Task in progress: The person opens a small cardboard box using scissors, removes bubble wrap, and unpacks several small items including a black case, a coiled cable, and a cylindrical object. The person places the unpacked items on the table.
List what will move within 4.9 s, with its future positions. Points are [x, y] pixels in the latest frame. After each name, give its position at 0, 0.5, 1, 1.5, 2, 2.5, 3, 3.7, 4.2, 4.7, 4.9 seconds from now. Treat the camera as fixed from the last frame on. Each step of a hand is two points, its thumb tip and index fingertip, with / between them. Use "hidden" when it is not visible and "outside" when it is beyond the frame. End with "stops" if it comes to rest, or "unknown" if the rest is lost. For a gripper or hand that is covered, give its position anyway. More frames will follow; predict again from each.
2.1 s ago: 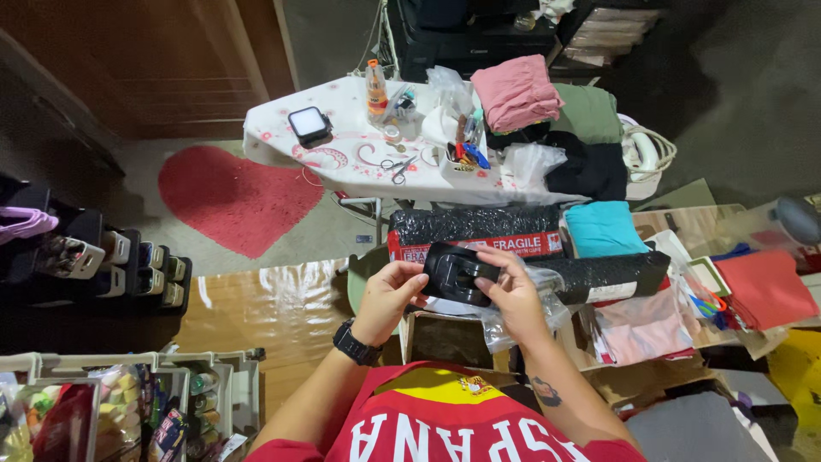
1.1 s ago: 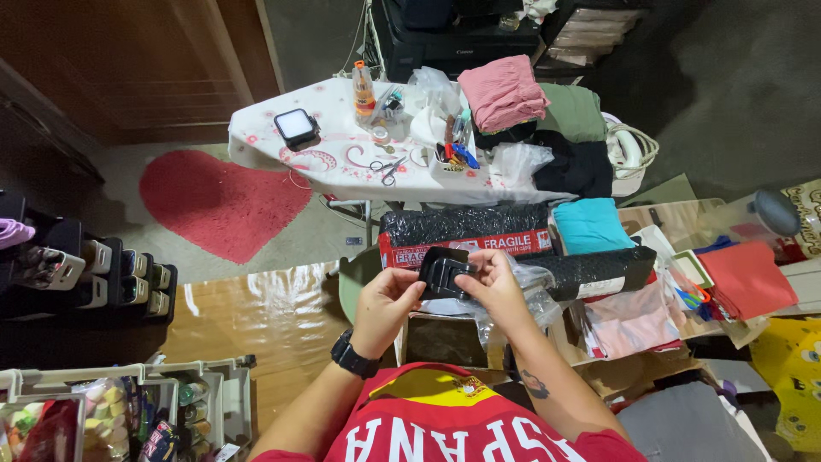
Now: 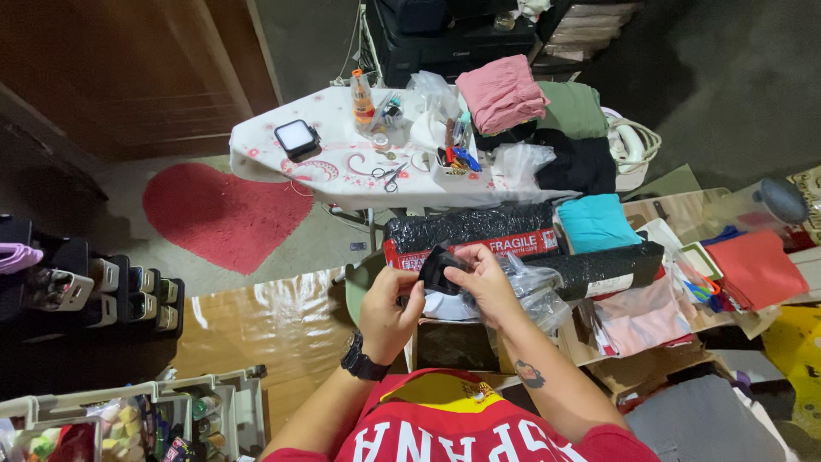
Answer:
black plastic case: [441, 269] [434, 262] [427, 257] [428, 248] [416, 232] [408, 218] [402, 215] [393, 211] [331, 173] [308, 151] [325, 157]
left hand: [422, 284]/[417, 276] [429, 281]/[424, 268] [422, 272]/[411, 245] [420, 266]/[408, 240] [412, 253]/[411, 233] [400, 243]/[394, 219] [395, 239]/[388, 217] [387, 233]/[376, 221] [333, 180]/[312, 184] [309, 165]/[302, 163] [327, 181]/[307, 175]
right hand: [449, 271]/[458, 252] [446, 269]/[446, 250] [438, 270]/[435, 241] [430, 260]/[436, 233] [412, 252]/[442, 219] [410, 255]/[424, 219] [412, 250]/[415, 219] [400, 249]/[428, 200] [457, 221]/[475, 185] [487, 301]/[492, 272] [485, 303]/[491, 292]

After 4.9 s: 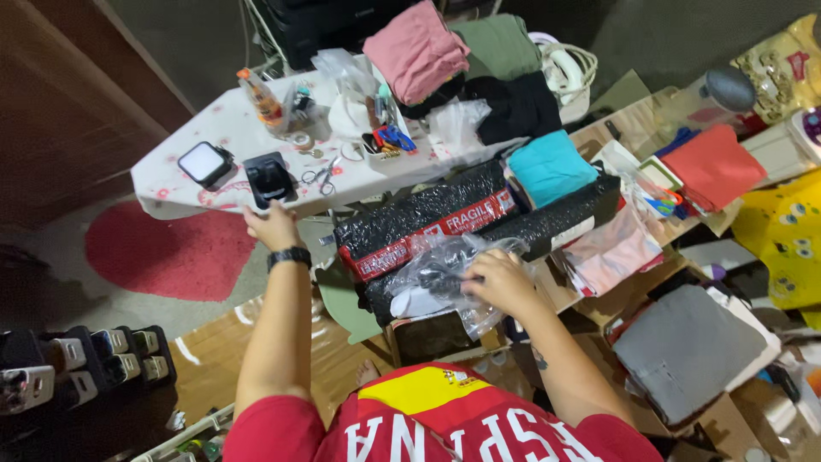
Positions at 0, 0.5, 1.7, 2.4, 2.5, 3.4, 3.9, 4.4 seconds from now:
black plastic case: [269, 180] [292, 197] stops
black coiled cable: [443, 281] [427, 239] [425, 263] [420, 292] [418, 291] [410, 312] [408, 308] [411, 288]
small clear plastic bag: [446, 276] [428, 254] [423, 265] [417, 286] [417, 286] [405, 287] [402, 280] [415, 286]
left hand: [278, 203]/[257, 202] [410, 256]/[400, 228] [387, 272]/[383, 262] [397, 263]/[398, 258] [391, 261]/[392, 256] [406, 280]/[407, 277] [402, 278]/[403, 273] [376, 278]/[370, 284]
right hand: [465, 290]/[468, 278] [450, 231]/[437, 236] [441, 223]/[442, 224] [434, 255]/[424, 247] [435, 264]/[425, 256] [411, 289]/[418, 284] [411, 277]/[414, 276] [434, 248]/[441, 250]

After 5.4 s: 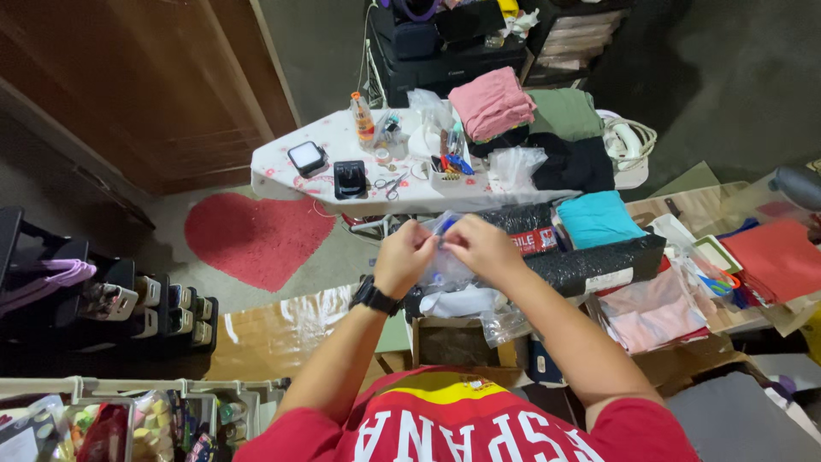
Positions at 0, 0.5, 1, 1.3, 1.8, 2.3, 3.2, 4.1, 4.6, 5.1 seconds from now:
black coiled cable: [443, 261] [436, 264] [434, 267] [433, 261] [433, 240] [426, 212] [447, 175] [500, 125] [475, 119] [439, 122]
small clear plastic bag: [443, 257] [441, 260] [437, 262] [436, 258] [440, 248] [443, 230] [332, 208] hidden hidden [434, 343]
left hand: [435, 238]/[425, 236] [417, 250]/[409, 238] [413, 264]/[404, 260] [411, 253]/[403, 256] [392, 222]/[386, 229] [410, 218]/[403, 219] [269, 210]/[272, 211] [464, 369]/[454, 361] [458, 328]/[461, 320] [322, 181]/[326, 183]
right hand: [453, 247]/[458, 241] [454, 289]/[455, 279] [450, 296]/[447, 281] [449, 282]/[449, 270] [460, 232]/[461, 232] [453, 213]/[450, 231] [541, 157]/[546, 196] [568, 133]/[566, 176] [532, 123]/[532, 170] [633, 87]/[634, 115]

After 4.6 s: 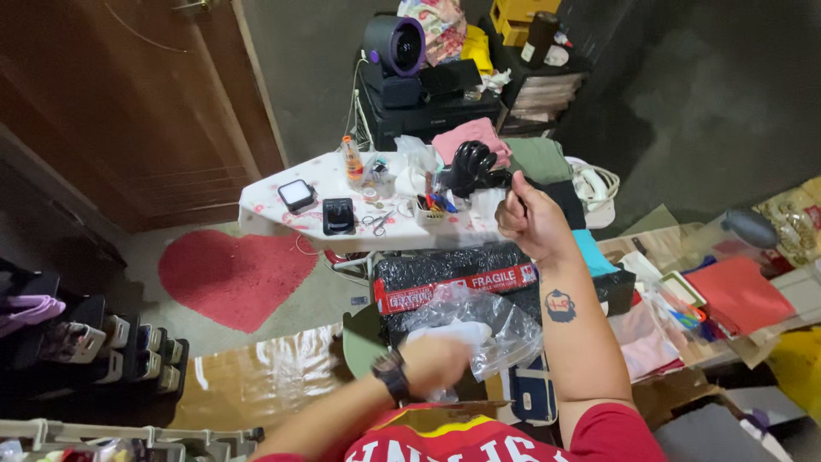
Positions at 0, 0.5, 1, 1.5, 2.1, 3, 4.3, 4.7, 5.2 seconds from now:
black coiled cable: [472, 167] [437, 168] [400, 220] [397, 195] [424, 179] [388, 246] [442, 237] [465, 285] [442, 274]
large clear plastic bag: [485, 327] [485, 327] [485, 327] [485, 327] [485, 327] [485, 327] [485, 327] [505, 294] [513, 233]
left hand: [453, 366]/[457, 358] [324, 218]/[328, 220] [56, 218]/[49, 225] [155, 210]/[149, 212] [390, 236]/[391, 232] [429, 262]/[432, 256] [435, 282]/[432, 283] [456, 333]/[449, 307] [443, 311]/[442, 308]
right hand: [523, 171]/[524, 213] [609, 144]/[611, 168] [761, 211]/[761, 220] [722, 176]/[724, 199] [487, 184]/[477, 202] [432, 277]/[437, 263] [516, 333]/[508, 323] [524, 276]/[525, 268] [566, 220]/[567, 220]

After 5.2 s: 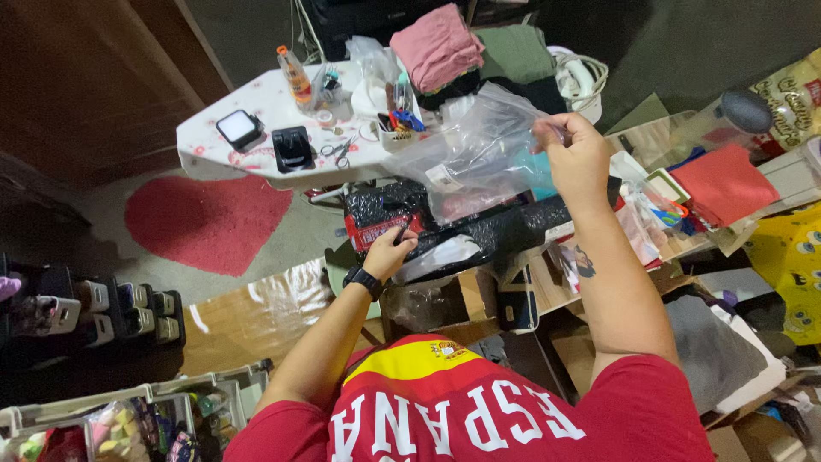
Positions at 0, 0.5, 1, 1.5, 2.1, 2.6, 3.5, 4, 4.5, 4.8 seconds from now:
black coiled cable: [408, 201] [415, 158] [422, 162] [421, 178] [407, 181] [433, 186] [435, 197] [416, 211] stops
large clear plastic bag: [477, 151] [622, 93] [641, 176] [634, 188] stops
white wrapping sleeve: [439, 258] [439, 258] [439, 258] [439, 258] [439, 258] [428, 257] [440, 244] [447, 235] [412, 213] [400, 214]
left hand: [414, 241]/[413, 238] [392, 204]/[391, 217] [395, 218]/[393, 229] [398, 233]/[387, 238] [395, 233]/[393, 233] [413, 203]/[411, 197] [400, 208]/[401, 192] [397, 226]/[396, 214] [381, 237]/[372, 214] [379, 237]/[366, 206]
right hand: [539, 128]/[540, 128] [662, 132]/[658, 135] [654, 197]/[648, 196] [518, 232]/[512, 237] [414, 320]/[429, 312] [462, 255]/[453, 238] [463, 218]/[462, 216] [481, 214]/[476, 218] [454, 182]/[456, 191] [436, 185]/[436, 192]

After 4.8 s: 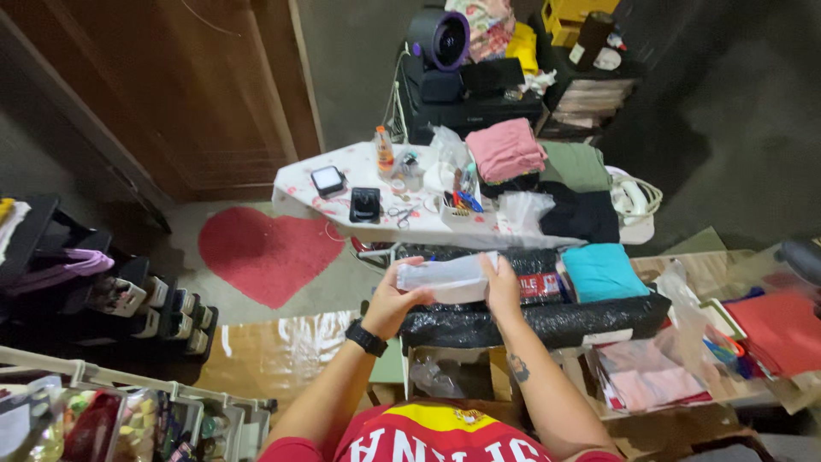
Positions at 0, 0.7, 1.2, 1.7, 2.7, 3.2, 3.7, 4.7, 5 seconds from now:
white wrapping sleeve: [446, 277] [429, 258] [423, 257] [440, 281] [422, 282] [435, 278] [420, 303] [453, 371] [453, 371]
black cylindrical handle: hidden hidden hidden hidden hidden [454, 275] [468, 279] [473, 282] [437, 281]
left hand: [427, 290]/[421, 261] [383, 243]/[385, 242] [379, 244]/[397, 248] [440, 237]/[435, 244] [398, 234]/[407, 241] [434, 274]/[432, 267] [393, 275]/[397, 268] [453, 323]/[454, 282] [435, 297]/[439, 263]
right hand: [484, 259]/[482, 266] [498, 240]/[492, 255] [459, 251]/[456, 242] [451, 247]/[448, 245] [424, 301]/[428, 271] [437, 290]/[452, 268] [505, 254]/[489, 250] [490, 302]/[510, 278] [464, 288]/[438, 281]

